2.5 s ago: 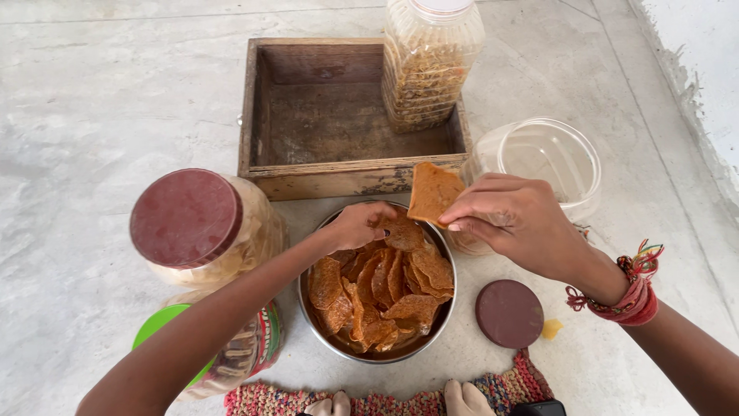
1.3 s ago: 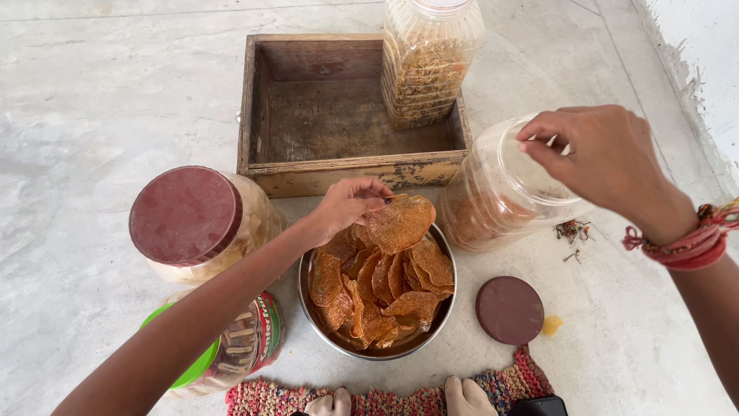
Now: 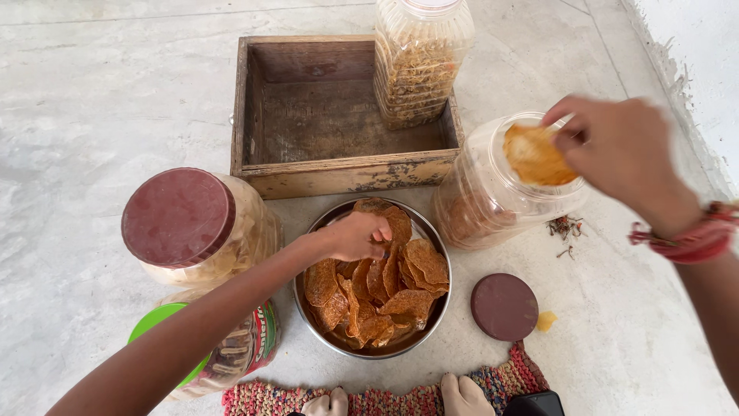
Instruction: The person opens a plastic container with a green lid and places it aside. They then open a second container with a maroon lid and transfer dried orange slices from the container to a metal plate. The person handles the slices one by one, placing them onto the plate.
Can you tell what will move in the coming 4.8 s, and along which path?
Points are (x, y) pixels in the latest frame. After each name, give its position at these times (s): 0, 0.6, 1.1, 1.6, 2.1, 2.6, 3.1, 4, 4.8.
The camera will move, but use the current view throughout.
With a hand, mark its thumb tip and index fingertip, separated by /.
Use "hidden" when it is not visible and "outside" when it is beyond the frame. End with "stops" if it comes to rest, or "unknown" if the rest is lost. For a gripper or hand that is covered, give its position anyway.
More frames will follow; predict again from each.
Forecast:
dried orange slice: (376, 277) (379, 282) (377, 279) (376, 281) (366, 265) (374, 266) (379, 261) (384, 289) (379, 293)
left hand: (384, 257)/(386, 241) (374, 269)/(381, 254) (377, 257)/(379, 233) (377, 260)/(378, 235) (365, 244)/(370, 223) (359, 246)/(378, 219) (363, 246)/(377, 226) (397, 261)/(390, 256) (392, 273)/(387, 264)
right hand: (562, 134)/(549, 123) (519, 149)/(516, 139) (474, 158)/(470, 158) (445, 197)/(443, 196) (428, 234)/(427, 226) (392, 256)/(391, 231) (395, 254)/(395, 239) (406, 258)/(403, 258) (404, 263)/(398, 261)

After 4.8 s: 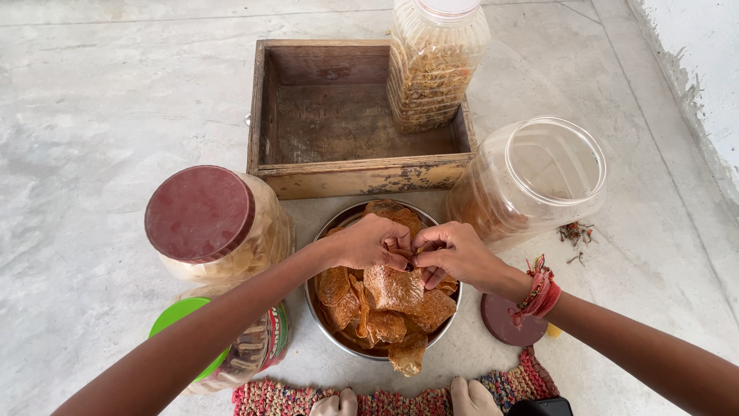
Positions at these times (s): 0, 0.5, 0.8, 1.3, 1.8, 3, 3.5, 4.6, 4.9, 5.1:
dried orange slice: (395, 288) (382, 291) (378, 291) (381, 292) (385, 273) (497, 137) (577, 161) hidden hidden hidden
dried orange slice: hidden hidden hidden hidden hidden (391, 238) (393, 241) (413, 228) (442, 159) (531, 99)
left hand: (406, 270)/(401, 260) (396, 273)/(393, 263) (392, 273)/(388, 262) (393, 275)/(389, 264) (392, 254)/(383, 245) (376, 265)/(378, 230) (375, 257)/(375, 236) (392, 222)/(405, 206) (375, 281)/(403, 247) (366, 292)/(381, 283)
right hand: (418, 259)/(411, 258) (408, 261)/(403, 264) (402, 260)/(399, 262) (405, 261)/(400, 266) (408, 253)/(400, 252) (542, 137)/(530, 138) (594, 138)/(600, 138) (422, 253)/(417, 238) (463, 196)/(453, 183) (553, 123)/(536, 111)

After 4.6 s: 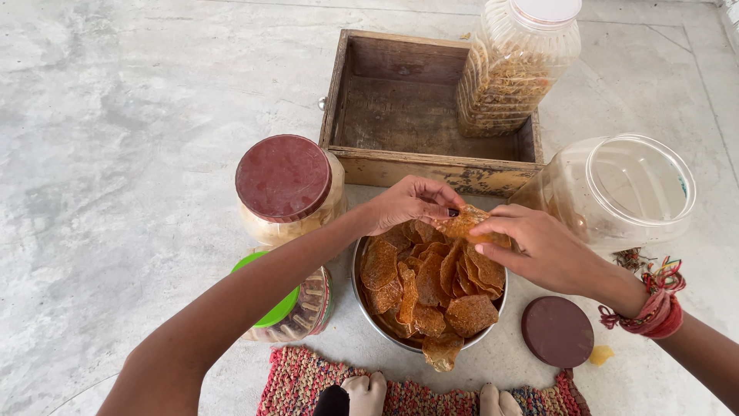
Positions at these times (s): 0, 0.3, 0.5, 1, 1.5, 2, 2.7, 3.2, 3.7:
dried orange slice: (470, 225) (514, 160) (621, 109) (617, 180) hidden hidden hidden hidden hidden
dried orange slice: (431, 280) (431, 280) (431, 280) (428, 277) (431, 275) (454, 260) (513, 195) (647, 149) (634, 192)
left hand: (448, 218)/(462, 204) (420, 274)/(451, 246) (407, 284)/(423, 278) (408, 275)/(411, 272) (404, 270)/(410, 267) (440, 230)/(445, 230) (448, 208)/(451, 210) (397, 276)/(412, 236) (399, 261)/(400, 255)
right hand: (480, 249)/(474, 235) (533, 198)/(523, 185) (645, 135)/(628, 120) (640, 184)/(630, 170) (613, 184)/(607, 185) (514, 220)/(509, 208) (545, 196)/(529, 189) (686, 144)/(685, 132) (657, 171)/(650, 164)

